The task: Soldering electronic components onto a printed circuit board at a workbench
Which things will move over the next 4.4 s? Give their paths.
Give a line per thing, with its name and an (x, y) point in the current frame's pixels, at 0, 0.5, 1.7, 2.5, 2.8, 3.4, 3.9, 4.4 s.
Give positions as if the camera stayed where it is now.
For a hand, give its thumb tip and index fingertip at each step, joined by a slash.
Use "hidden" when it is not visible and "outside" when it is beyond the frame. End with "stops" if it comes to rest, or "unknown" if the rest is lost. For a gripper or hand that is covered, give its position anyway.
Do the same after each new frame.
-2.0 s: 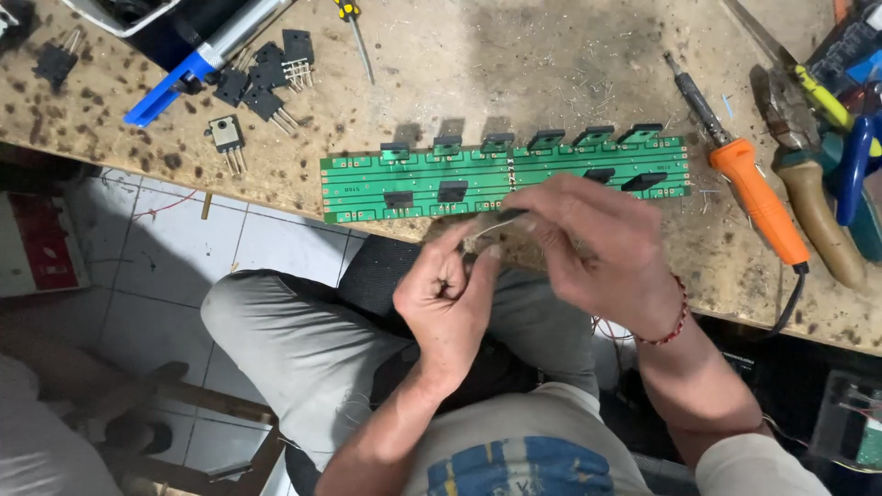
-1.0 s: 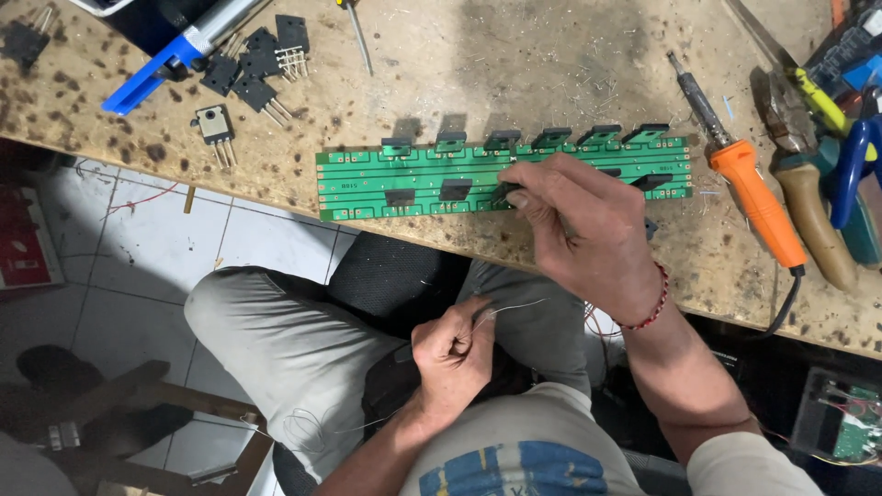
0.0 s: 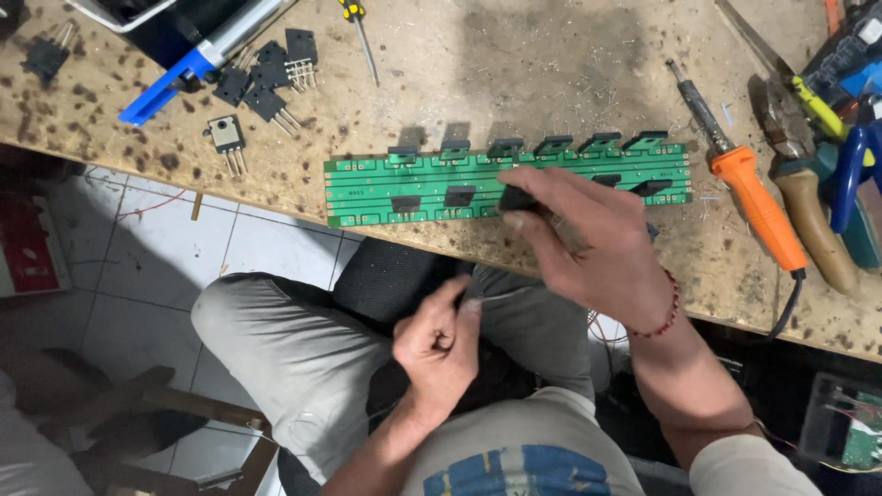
thin solder wire: (466, 292) (485, 270) (477, 317) (471, 312) stops
black power transistor: (517, 198) (513, 236) (518, 196) (509, 196) stops
left hand: (472, 300)/(467, 282) (497, 265)/(478, 300) (480, 320)/(479, 321) (474, 314)/(456, 343) (473, 314)/(475, 316) stops
right hand: (510, 212)/(503, 179) (513, 254)/(508, 218) (549, 191)/(515, 187) (537, 194)/(509, 186) (554, 194)/(508, 191) (546, 193)/(503, 182) (544, 193)/(505, 177) (545, 196)/(507, 168)

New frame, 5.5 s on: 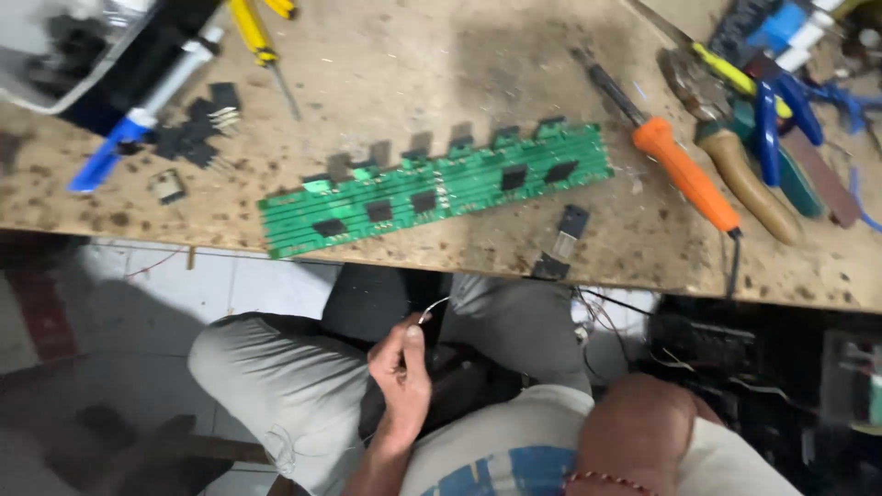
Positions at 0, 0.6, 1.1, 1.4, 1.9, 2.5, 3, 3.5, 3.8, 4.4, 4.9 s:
orange-handled soldering iron: (659, 142) (659, 142) (657, 140) (654, 142) (589, 280) (586, 291) (551, 307) (541, 299) stops
thin solder wire: (423, 316) (428, 372) (415, 368) (396, 361) (383, 336) (378, 309) (380, 303) (379, 292) stops
left hand: (410, 330)/(427, 321) (423, 379)/(431, 361) (408, 377)/(409, 364) (393, 371)/(392, 358) (376, 342)/(376, 333) (371, 316)/(370, 315) (375, 306)/(373, 307) (373, 298)/(376, 297) stops

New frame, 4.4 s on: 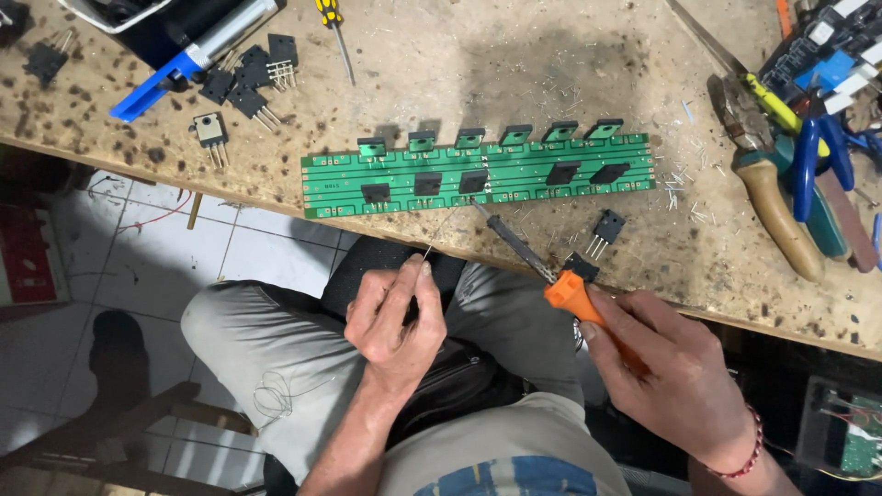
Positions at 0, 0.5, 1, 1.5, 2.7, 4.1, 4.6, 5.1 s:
thin solder wire: (426, 255) (426, 255) (428, 249) (433, 245) (444, 234) (445, 231) stops
left hand: (419, 264)/(419, 263) (418, 260)/(419, 262) (422, 257)/(422, 254) (426, 253)/(425, 248) (436, 241)/(437, 239) stops
right hand: (593, 330)/(590, 296) (598, 336)/(591, 298) (599, 335)/(592, 294) (593, 341)/(588, 298) (595, 341)/(590, 299) (605, 346)/(604, 303) (593, 338)/(592, 299) (593, 340)/(591, 302)

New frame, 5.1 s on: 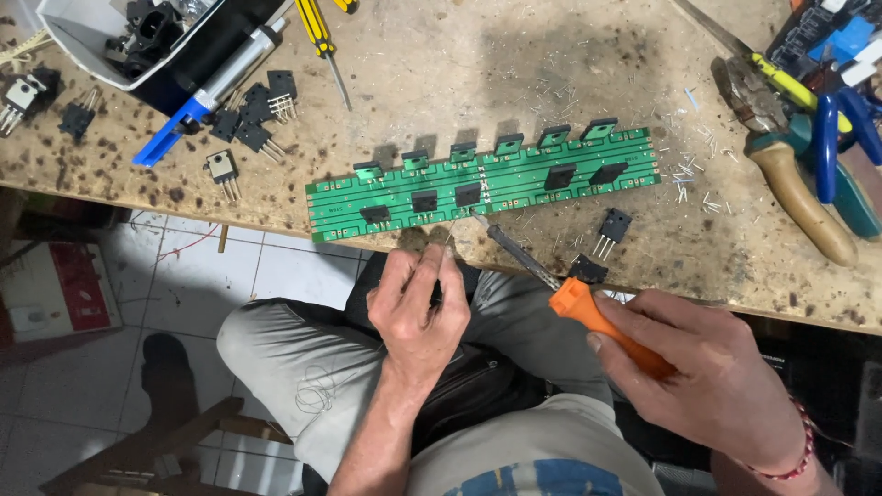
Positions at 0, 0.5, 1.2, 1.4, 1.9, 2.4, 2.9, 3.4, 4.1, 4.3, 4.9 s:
orange-handled soldering iron: (573, 299) (573, 300) (593, 309) (626, 291) (629, 310) (642, 308) (649, 276) (733, 247) (747, 239) stops
thin solder wire: (448, 240) (450, 237) (444, 248) (451, 266) (575, 348) (555, 353) (362, 276) (372, 199) (382, 205) (375, 207) (393, 205)
left hand: (439, 249)/(442, 250) (442, 245)/(445, 246) (436, 256)/(440, 256) (443, 274)/(445, 273) (565, 348)/(568, 339) (544, 358)/(552, 349) (376, 292)/(368, 273) (398, 205)/(392, 170) (419, 213)/(414, 202) (411, 214)/(408, 211) (422, 214)/(419, 207)
right hand: (601, 343)/(596, 304) (600, 345)/(596, 304) (626, 362)/(627, 312) (648, 336)/(662, 299) (588, 342)/(594, 337) (593, 331)/(606, 350) (601, 302)/(600, 309) (672, 266)/(668, 277) (687, 253)/(688, 265) stops

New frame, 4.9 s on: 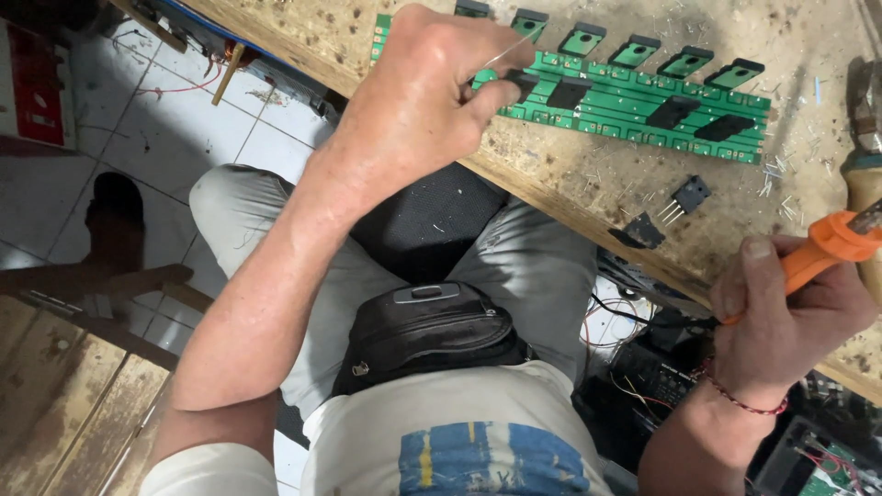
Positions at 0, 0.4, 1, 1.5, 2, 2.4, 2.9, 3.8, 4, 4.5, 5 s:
orange-handled soldering iron: (843, 237) (844, 241) (643, 159) (576, 149) (576, 148) (580, 147) (583, 144) (579, 143) (577, 143) (575, 146) (744, 214)
thin solder wire: (491, 62) (485, 59) (496, 48) (484, 61) (488, 46) (483, 50) (488, 55) (486, 49) (485, 50) (485, 51) (478, 20)
left hand: (518, 87)/(523, 74) (511, 82)/(524, 66) (522, 86)/(528, 68) (515, 79)/(522, 66) (516, 72)/(522, 66) (521, 73)/(523, 67) (512, 78)/(518, 72) (504, 72)/(509, 79) (508, 73)/(514, 72) (516, 72)/(524, 66) (504, 73)/(520, 5)
right hand: (762, 237)/(756, 252) (760, 239)/(748, 252) (565, 179)/(588, 139) (528, 167)/(537, 130) (527, 171)/(544, 136) (527, 171)/(546, 139) (529, 170)/(546, 136) (530, 172)/(544, 146) (530, 172)/(540, 147) (527, 174)/(543, 148) (646, 213)/(668, 171)

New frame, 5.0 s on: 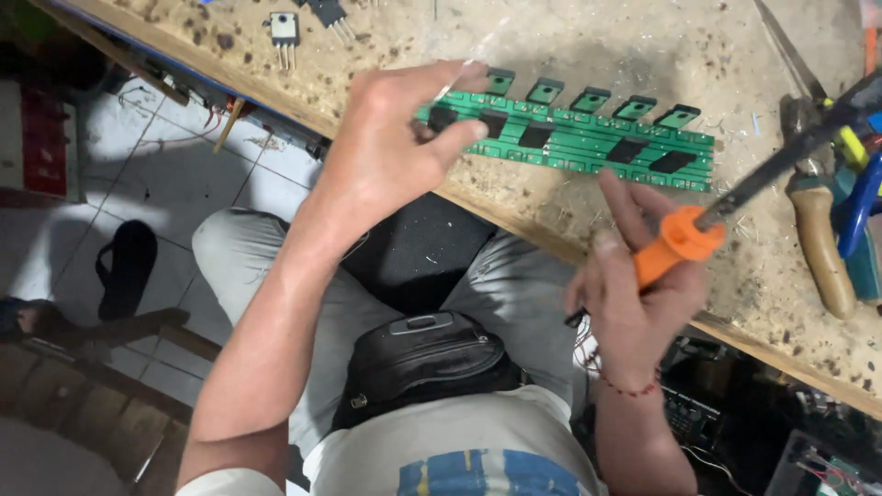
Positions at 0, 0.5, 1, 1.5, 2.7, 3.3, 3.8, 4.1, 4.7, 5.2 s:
orange-handled soldering iron: (689, 234) (646, 204) (559, 173) (571, 179) (589, 256) (620, 249) (573, 267) (570, 255) stops
thin solder wire: (452, 83) (467, 98) (456, 95) (460, 85) (486, 310) (426, 217) (419, 186) (420, 182) (423, 178) (428, 174)
left hand: (477, 123)/(486, 70) (472, 130)/(474, 86) (487, 123)/(496, 97) (481, 124)/(498, 91) (497, 317)/(502, 275) (415, 229)/(423, 216) (407, 194)/(412, 179) (409, 190)/(415, 176) (413, 185)/(420, 171) (420, 180)/(425, 166)
right hand: (607, 236)/(623, 200) (567, 214)/(580, 189) (515, 192)/(528, 162) (523, 197)/(539, 155) (522, 274)/(529, 261) (620, 285)/(612, 286) (585, 306)/(591, 266) (582, 295)/(588, 255) (582, 303)/(587, 256) (585, 305)/(591, 267)

